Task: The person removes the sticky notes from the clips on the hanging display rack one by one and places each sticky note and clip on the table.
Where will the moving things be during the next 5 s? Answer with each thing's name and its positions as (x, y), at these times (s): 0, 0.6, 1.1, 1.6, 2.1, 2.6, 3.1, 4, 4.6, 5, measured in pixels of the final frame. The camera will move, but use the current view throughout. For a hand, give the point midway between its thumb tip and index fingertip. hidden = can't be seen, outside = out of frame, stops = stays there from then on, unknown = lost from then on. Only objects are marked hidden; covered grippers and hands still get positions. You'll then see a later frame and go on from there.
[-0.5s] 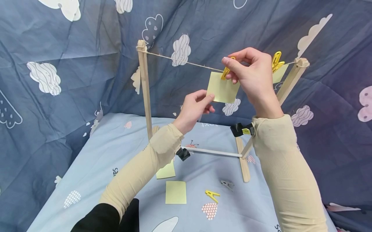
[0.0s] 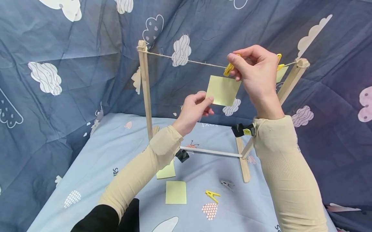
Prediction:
yellow sticky note: (223, 91) (222, 93) (220, 94) (219, 95) (215, 99) (210, 109) (206, 119) (201, 134) (196, 143) (196, 153)
yellow clothespin: (230, 68) (234, 62) (235, 59) (237, 62) (242, 71) (247, 84) (254, 94) (253, 110) (246, 124) (242, 134)
left hand: (220, 99) (219, 101) (218, 102) (215, 103) (212, 106) (207, 113) (204, 121) (198, 133) (193, 140) (194, 148)
right hand: (236, 56) (240, 51) (242, 48) (246, 51) (252, 60) (257, 74) (264, 87) (259, 110) (252, 128) (248, 139)

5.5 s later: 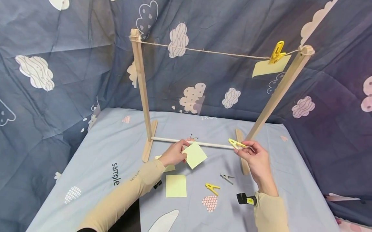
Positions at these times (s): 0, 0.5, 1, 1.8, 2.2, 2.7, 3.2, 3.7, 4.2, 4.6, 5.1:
yellow sticky note: (194, 155) (195, 158) (194, 159) (195, 163) stops
yellow clothespin: (237, 145) (233, 158) (234, 171) (231, 191) stops
left hand: (193, 150) (195, 154) (193, 154) (194, 157) (194, 160) (195, 161) (197, 146) (209, 113) (232, 98) (242, 85) (260, 74)
right hand: (243, 147) (240, 161) (242, 175) (239, 195) (238, 196) (242, 189) (260, 161) (290, 101) (290, 47) (284, 46) (285, 44)

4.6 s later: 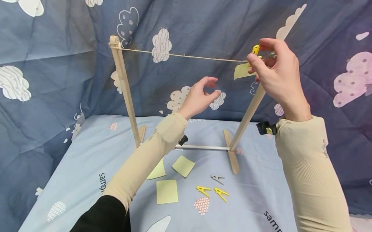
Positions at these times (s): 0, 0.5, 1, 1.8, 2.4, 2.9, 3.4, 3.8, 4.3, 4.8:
yellow sticky note: (244, 71) (244, 71) (242, 73) (242, 77) (240, 82) (237, 83) (232, 84) (230, 87) (219, 89) (215, 92)
yellow clothespin: (255, 53) (254, 56) (252, 59) (251, 60) (254, 58) (259, 52) (260, 51) (261, 52) (265, 55) (268, 59)
left hand: (225, 87) (240, 77) (242, 78) (240, 82) (238, 86) (233, 87) (231, 88) (228, 91) (218, 90) (212, 90)
right hand: (259, 50) (260, 48) (258, 50) (256, 52) (262, 47) (268, 39) (270, 36) (272, 38) (276, 45) (280, 50)

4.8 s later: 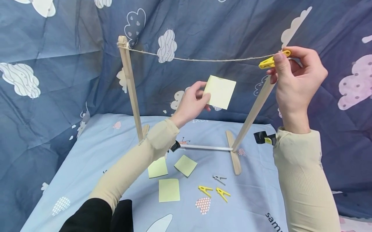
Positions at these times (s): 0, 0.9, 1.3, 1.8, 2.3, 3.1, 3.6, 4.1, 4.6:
yellow sticky note: (219, 92) (212, 105) (203, 113) (198, 126) (189, 147) (180, 182) (179, 196) (180, 199) (182, 203)
yellow clothespin: (273, 61) (268, 71) (261, 86) (256, 101) (252, 115) (228, 142) (215, 166) (206, 198) (203, 208)
left hand: (216, 90) (208, 99) (200, 107) (193, 122) (188, 142) (182, 177) (182, 190) (182, 195) (181, 198)
right hand: (284, 52) (277, 75) (270, 89) (269, 102) (262, 117) (237, 143) (224, 167) (213, 197) (209, 206)

